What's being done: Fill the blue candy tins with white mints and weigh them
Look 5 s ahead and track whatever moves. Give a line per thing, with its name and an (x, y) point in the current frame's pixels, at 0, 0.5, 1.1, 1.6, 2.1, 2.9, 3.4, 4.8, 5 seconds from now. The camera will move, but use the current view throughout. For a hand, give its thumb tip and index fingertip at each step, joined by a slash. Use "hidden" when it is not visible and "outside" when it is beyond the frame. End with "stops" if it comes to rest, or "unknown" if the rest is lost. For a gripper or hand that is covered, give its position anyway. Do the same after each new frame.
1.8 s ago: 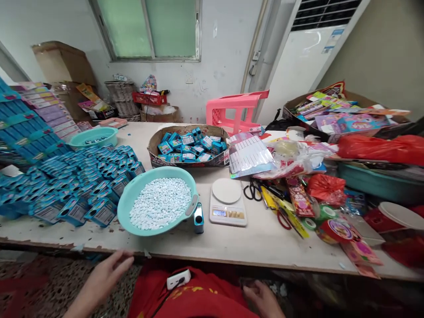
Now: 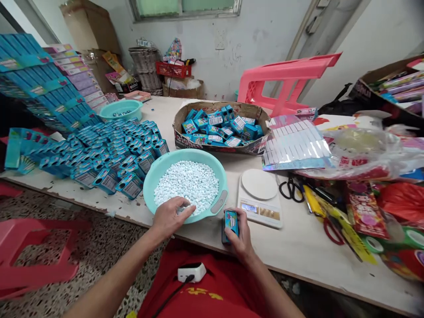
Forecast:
blue candy tin: (231, 225) (223, 228) (216, 175) (193, 174) (198, 172) (197, 170) (204, 168) (196, 172) (196, 176)
left hand: (193, 207)/(190, 209) (191, 178)/(189, 172) (192, 184)/(190, 186) (177, 145)/(177, 151) (182, 142)/(185, 152) (190, 141)/(192, 149) (198, 181)/(198, 177) (183, 143)/(182, 151) (185, 142)/(184, 150)
right hand: (227, 229)/(231, 212) (215, 235)/(225, 222) (209, 175)/(216, 167) (187, 179)/(190, 170) (189, 175)/(194, 166) (190, 172)/(195, 165) (200, 169)/(206, 163) (187, 174)/(193, 166) (187, 176)/(193, 168)

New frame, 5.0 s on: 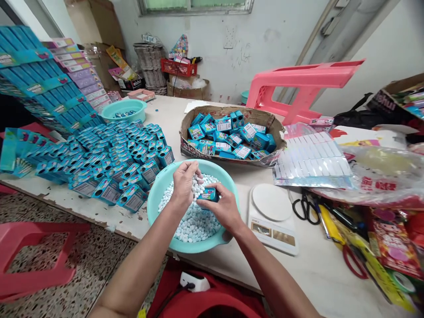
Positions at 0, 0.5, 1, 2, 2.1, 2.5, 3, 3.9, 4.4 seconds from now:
blue candy tin: (208, 195) (211, 190) (212, 192) (276, 191) (284, 193) (282, 199) (282, 199) (208, 195) (226, 198)
left hand: (200, 160)/(197, 167) (206, 156)/(205, 162) (214, 164)/(212, 171) (208, 215)/(202, 206) (208, 215)/(203, 209) (204, 193)/(199, 194) (191, 177)/(192, 180) (201, 159)/(198, 170) (203, 175)/(200, 177)
right hand: (199, 197)/(206, 186) (203, 193)/(212, 183) (202, 191)/(211, 186) (278, 192)/(286, 187) (284, 193)/(293, 189) (323, 206)/(325, 201) (322, 212)/(320, 210) (205, 200)/(210, 191) (226, 203)/(232, 192)

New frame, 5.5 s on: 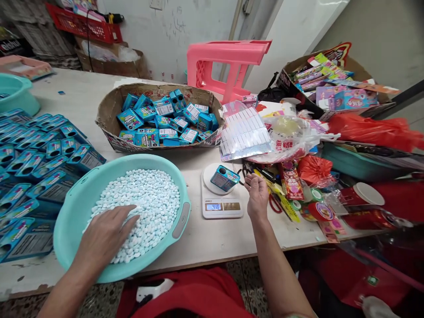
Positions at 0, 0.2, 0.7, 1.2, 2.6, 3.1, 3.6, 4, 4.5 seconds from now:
blue candy tin: (225, 178) (225, 178) (225, 179) (215, 175) (87, 216) (52, 232) (26, 244) stops
blue candy tin: hidden hidden hidden hidden hidden hidden (184, 133) (184, 127) (170, 178)
left hand: (137, 219)/(136, 207) (134, 222)/(132, 210) (132, 222)/(132, 212) (130, 227)/(134, 228) (59, 244)/(56, 217) unknown
right hand: (255, 179)/(252, 175) (252, 180)/(246, 178) (232, 179)/(239, 170) (212, 179)/(218, 171) (148, 210)/(152, 185) (182, 178)/(184, 171) (168, 148)/(169, 137) (184, 130)/(184, 121) (168, 183)/(169, 172)

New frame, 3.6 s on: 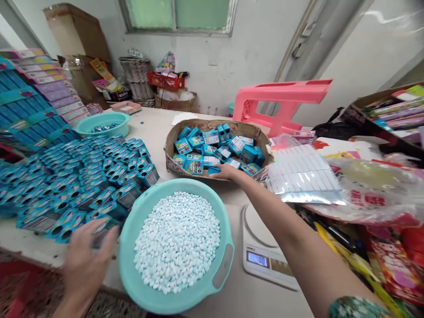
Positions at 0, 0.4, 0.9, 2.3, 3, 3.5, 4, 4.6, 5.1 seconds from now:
blue candy tin: (231, 164) (232, 160) (221, 213) (188, 230) (188, 235) hidden hidden (191, 228) (190, 230)
right hand: (214, 177)/(215, 166) (234, 163)/(234, 154) (223, 221)/(221, 207) (178, 243)/(183, 225) (180, 248)/(185, 230) unknown

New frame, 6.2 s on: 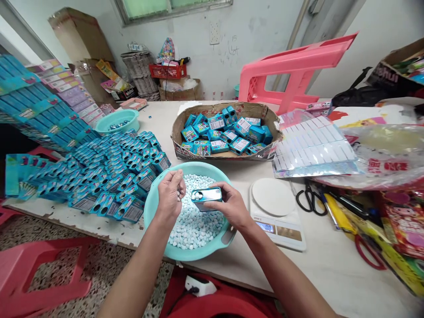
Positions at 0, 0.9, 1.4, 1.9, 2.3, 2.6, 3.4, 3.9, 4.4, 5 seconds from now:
blue candy tin: (207, 198) (279, 188) (279, 189) (279, 189) (271, 184) (232, 186) (205, 198) (219, 197) (283, 197) (281, 197)
right hand: (205, 204)/(210, 190) (284, 186)/(294, 178) (316, 192)/(313, 190) (277, 191)/(284, 184) (267, 187)/(272, 181) (230, 193)/(234, 183) (205, 207)/(208, 200) (219, 205)/(221, 193) (282, 200)/(288, 194) (336, 209)/(326, 203)

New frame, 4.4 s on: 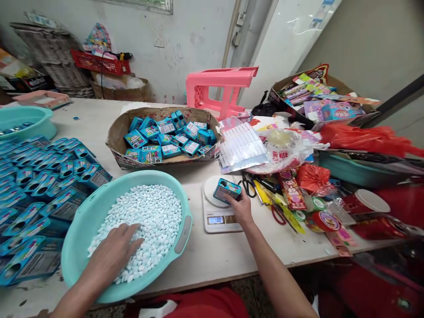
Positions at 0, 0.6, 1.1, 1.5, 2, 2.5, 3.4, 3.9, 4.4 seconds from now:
blue candy tin: (227, 191) (226, 191) (227, 192) (224, 193) (178, 200) (165, 210) (88, 241) (36, 262) (36, 262)
blue candy tin: hidden hidden hidden hidden hidden hidden hidden (199, 136) (194, 130)
left hand: (140, 237)/(141, 227) (142, 237)/(140, 226) (136, 238)/(136, 240) (133, 233)/(134, 235) (154, 204)/(157, 206) (142, 207)/(153, 206) unknown
right hand: (225, 194)/(229, 188) (258, 193)/(253, 189) (241, 189)/(239, 185) (223, 196)/(228, 186) (173, 211)/(176, 194) (164, 216)/(167, 198) (183, 148)/(186, 143) (201, 140)/(204, 132) (192, 133)/(196, 129)

